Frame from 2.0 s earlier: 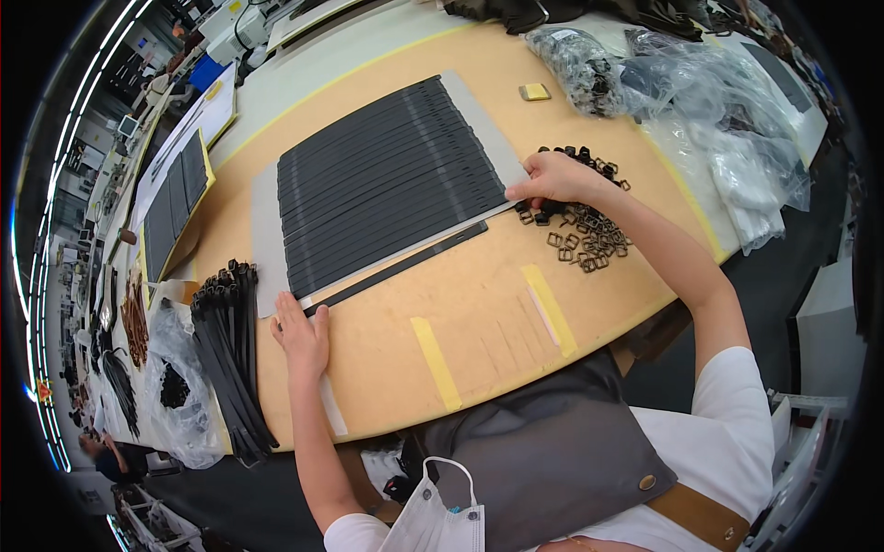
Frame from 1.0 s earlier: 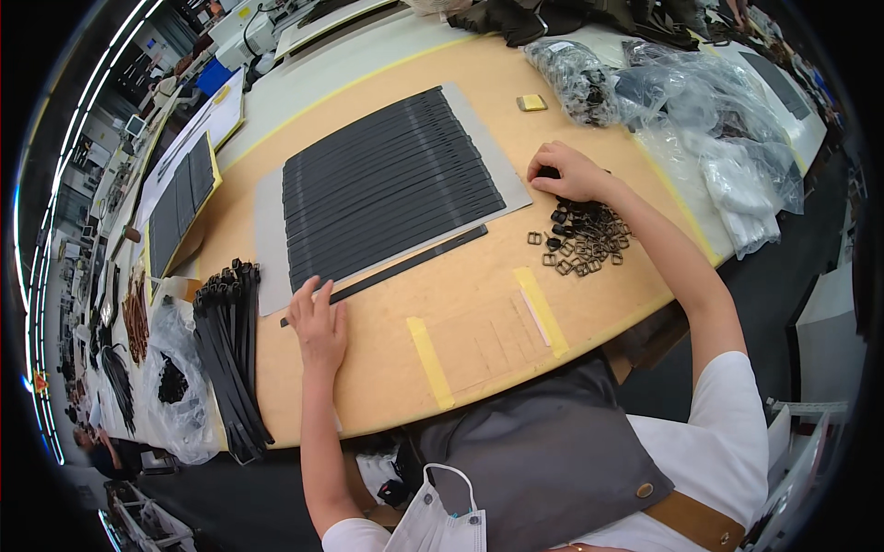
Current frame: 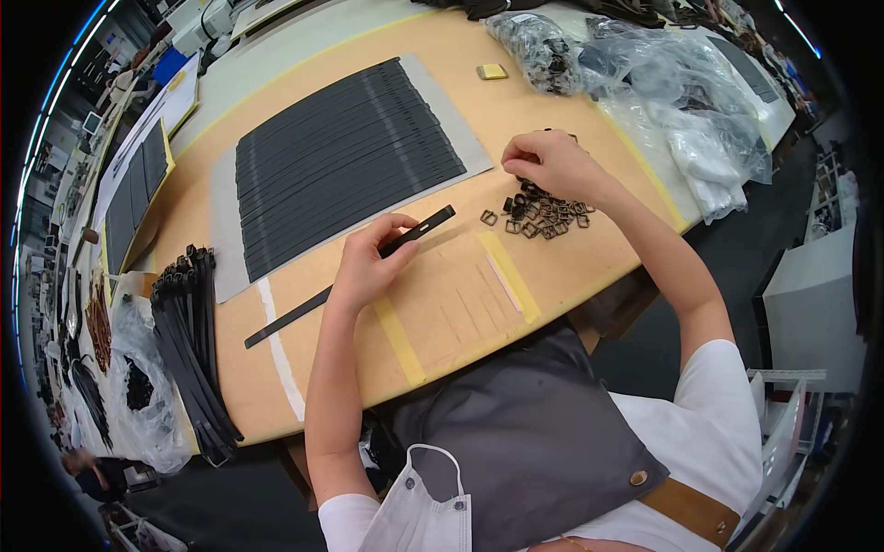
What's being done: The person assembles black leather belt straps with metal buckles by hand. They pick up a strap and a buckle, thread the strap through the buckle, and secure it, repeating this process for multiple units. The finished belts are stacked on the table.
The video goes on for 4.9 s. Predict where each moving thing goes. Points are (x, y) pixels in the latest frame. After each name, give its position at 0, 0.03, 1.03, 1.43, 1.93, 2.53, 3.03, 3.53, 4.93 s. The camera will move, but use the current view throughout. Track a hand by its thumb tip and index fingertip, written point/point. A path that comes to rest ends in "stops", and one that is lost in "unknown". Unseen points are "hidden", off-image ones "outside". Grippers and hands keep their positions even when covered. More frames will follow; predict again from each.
black leather strap: (351, 279) (351, 280) (326, 287) (325, 286) (327, 285) (329, 282) (330, 277) (331, 277) (331, 285)
black keeper loop: hidden hidden (456, 203) (455, 202) (433, 199) (417, 213) (428, 207) (431, 211) (414, 257)
metal buckle: (489, 218) (489, 218) (489, 218) (489, 218) (489, 218) (489, 218) (489, 218) (467, 238) (432, 254)
left hand: (416, 244)/(413, 227) (417, 245)/(415, 229) (400, 236)/(395, 220) (401, 239)/(396, 226) (398, 238)/(393, 225) (400, 241)/(392, 222) (403, 240)/(395, 224) (406, 243)/(399, 229) (427, 263)/(417, 253)
right hand: (507, 178)/(510, 172) (512, 181)/(514, 174) (459, 176)/(461, 172) (460, 206)/(449, 197) (434, 193)/(428, 196) (417, 209)/(415, 206) (472, 209)/(470, 203) (475, 242)/(475, 232) (435, 251)/(434, 242)

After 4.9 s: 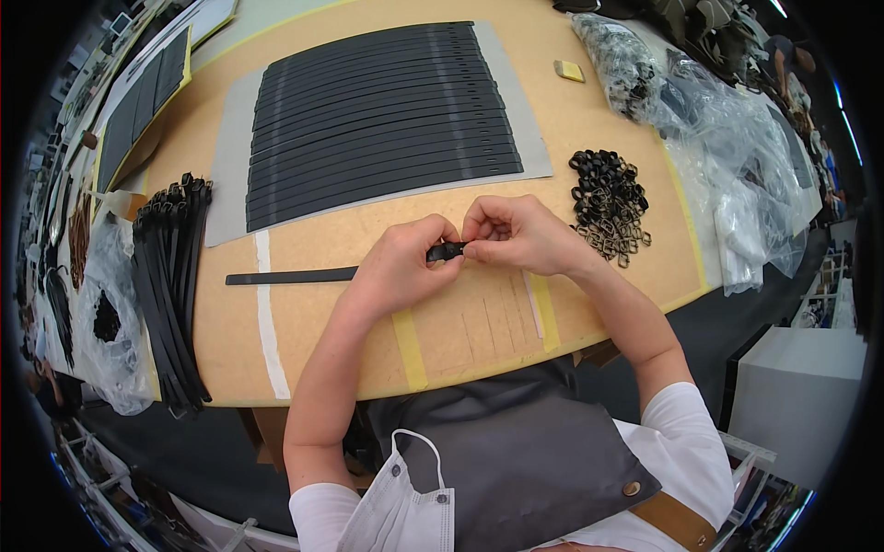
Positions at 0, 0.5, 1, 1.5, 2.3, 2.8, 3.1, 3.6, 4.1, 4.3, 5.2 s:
black leather strap: (351, 273) (379, 246) (371, 243) (358, 277) (373, 280) (371, 281) (371, 282) (373, 280) (376, 282) (377, 280) (387, 285)
black keeper loop: (445, 251) (462, 231) (479, 210) hidden hidden hidden hidden hidden hidden hidden (499, 261)
metal buckle: (461, 250) (478, 227) (487, 218) hidden hidden hidden (500, 244) (499, 248) (493, 258) (492, 258) (509, 259)
left hand: (458, 261)/(449, 247) (473, 247)/(465, 227) (456, 237)/(446, 219) (462, 265)/(463, 241) (454, 265)/(447, 251) (455, 265)/(448, 253) (456, 268)/(450, 254) (460, 272)/(457, 256) (450, 277)/(467, 245) (451, 276)/(470, 247) (469, 208)/(473, 184)
right hand: (471, 251)/(471, 240) (490, 222)/(501, 210) (521, 177)/(510, 182) (470, 254)/(460, 241) (470, 252)/(472, 257) (467, 253)/(473, 259) (467, 257)/(472, 262) (468, 262)/(473, 269) (469, 267)/(471, 271) (461, 268)/(468, 271) (504, 182)/(509, 184)

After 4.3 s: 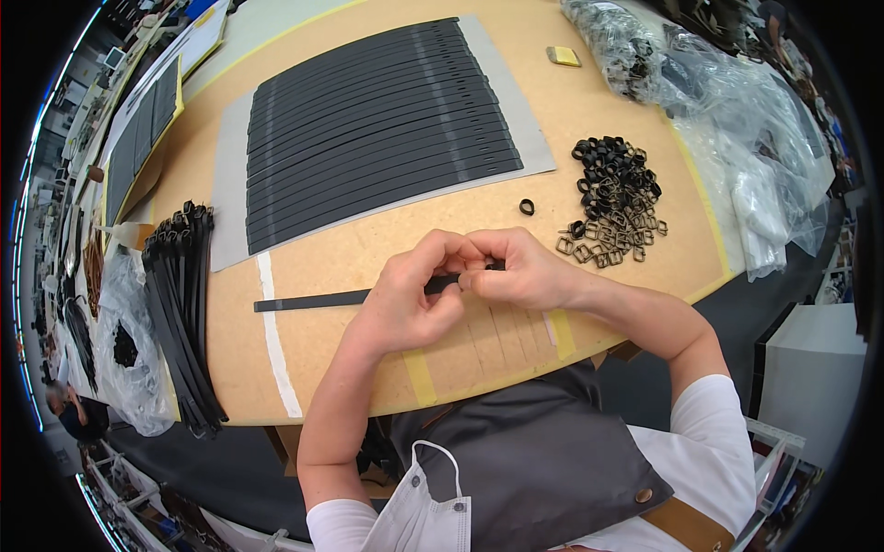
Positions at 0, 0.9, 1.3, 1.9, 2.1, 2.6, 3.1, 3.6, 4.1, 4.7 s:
black leather strap: hidden (373, 222) (378, 244) (370, 247) (370, 244) (384, 257) (380, 263) (369, 264) stops
black keeper loop: (526, 207) (526, 207) (528, 213) (493, 189) (490, 187) (506, 196) (506, 214) (495, 214) stops
metal buckle: (495, 265) (514, 263) stops
metal buckle: hidden hidden hidden hidden hidden hidden (543, 212) (536, 200) (532, 232) (532, 229)
pile of metal buckles: (613, 235) (613, 235) (613, 235) (613, 235) (613, 235) (613, 235) (600, 217) (614, 197) stops
left hand: (451, 287)/(469, 255) (467, 212)/(470, 187) (456, 230)/(456, 200) (438, 216)/(439, 199) (439, 219)/(436, 199) (462, 232)/(459, 201) (468, 237)/(461, 214) (458, 235)/(451, 219) stops
right hand: (462, 278)/(470, 280) (502, 181)/(508, 183) (535, 232)/(527, 212) (498, 186)/(483, 175) (493, 190)/(476, 176) (604, 188)/(613, 138) (552, 222)/(591, 170) (550, 206)/(547, 195) (547, 231)/(535, 224) (539, 237)/(541, 229)

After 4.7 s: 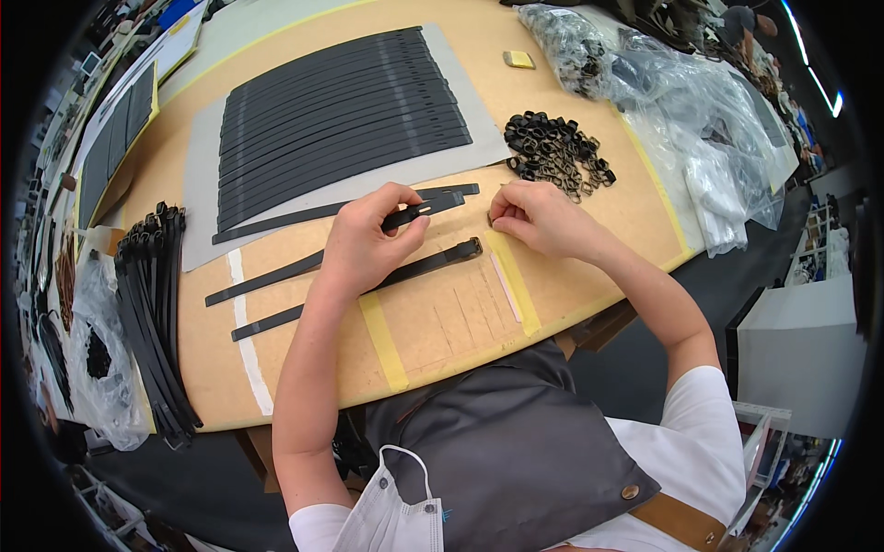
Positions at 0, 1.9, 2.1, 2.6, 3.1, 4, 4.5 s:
black leather strap: (336, 250) (336, 276) (337, 277) (350, 248) (346, 270) (354, 271) (353, 273)
black keeper loop: (456, 199) (420, 228) (420, 234) (419, 206) (440, 231) hidden hidden
metal buckle: (492, 218) (434, 227) (434, 220) (436, 203) (456, 227) (475, 220) (475, 221)
left hand: (422, 221)/(414, 205) (427, 239)/(419, 224) (438, 240)/(428, 226) (421, 222)/(410, 204) (438, 246)/(432, 225) (432, 248)/(424, 232) (431, 249)/(424, 234)
right hand: (499, 223)/(500, 216) (439, 224)/(445, 212) (436, 230)/(444, 215) (482, 167)/(460, 175) (448, 236)/(434, 220) (445, 228)/(450, 240) (443, 231)/(451, 241)

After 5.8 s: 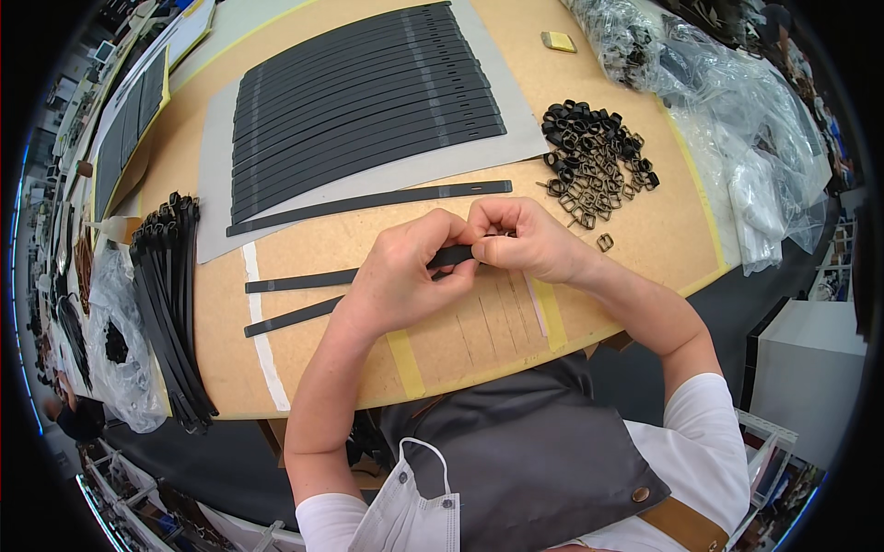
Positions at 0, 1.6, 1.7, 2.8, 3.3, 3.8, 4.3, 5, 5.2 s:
black leather strap: (367, 200) (351, 244) (350, 245) (352, 246) (360, 255) (356, 253) (351, 255) (353, 273) (355, 272)
black keeper loop: hidden (547, 157) (551, 160) (484, 189) (490, 180) (485, 188) (483, 192) (455, 235) (461, 240)
metal buckle: hidden (553, 189) (553, 189) (553, 189) (553, 189) (526, 188) (493, 188) (470, 233) (475, 236)
left hand: (461, 264)/(464, 240) (434, 216)/(434, 194) (430, 213)/(430, 192) (442, 217)/(441, 199) (455, 219)/(447, 188) (452, 220)/(442, 197) (453, 216)/(442, 204) (462, 246)/(454, 230) (467, 253)/(456, 237)
right hand: (471, 248)/(484, 253) (545, 159)/(546, 155) (558, 156)/(559, 151) (487, 183)/(476, 187) (526, 194)/(522, 171) (499, 200)/(506, 198) (502, 178)/(495, 179) (478, 238)/(472, 222) (480, 242)/(477, 224)

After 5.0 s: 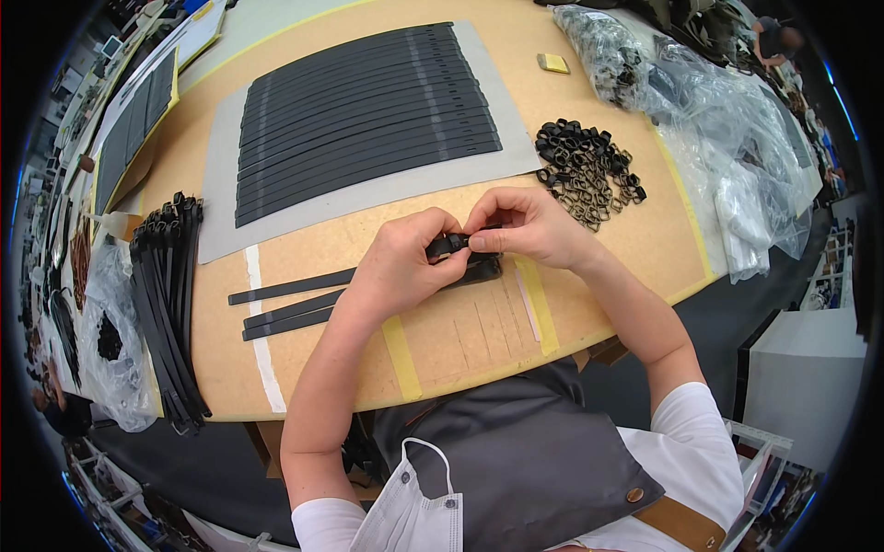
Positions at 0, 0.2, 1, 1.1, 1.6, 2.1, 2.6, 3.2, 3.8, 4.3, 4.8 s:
black leather strap: (355, 276) (357, 276) (376, 256) (373, 255) (368, 274) (373, 273) (373, 274) (373, 275) (376, 272) (380, 274) (382, 263)
black keeper loop: (453, 243) (458, 248) (460, 230) (453, 224) (461, 255) hidden hidden hidden hidden hidden hidden
metal buckle: (467, 240) (472, 244) (478, 225) (471, 218) hidden hidden hidden hidden hidden hidden hidden
left hand: (460, 253)/(452, 238) (463, 260)/(454, 245) (457, 246)/(447, 229) (449, 239)/(440, 223) (465, 263)/(465, 246) (459, 263)/(453, 244) (457, 263)/(451, 246) (457, 262)/(451, 247) (462, 265)/(460, 247) (473, 271)/(469, 252) (469, 260)/(464, 238)
right hand: (475, 245)/(470, 231) (477, 249)/(474, 233) (493, 200)/(484, 204) (513, 181)/(491, 191) (468, 250)/(467, 254) (474, 245)/(472, 248) (474, 247)/(474, 250) (471, 246)/(475, 253) (469, 246)/(476, 254) (470, 256)/(478, 276) (470, 243)/(498, 260)

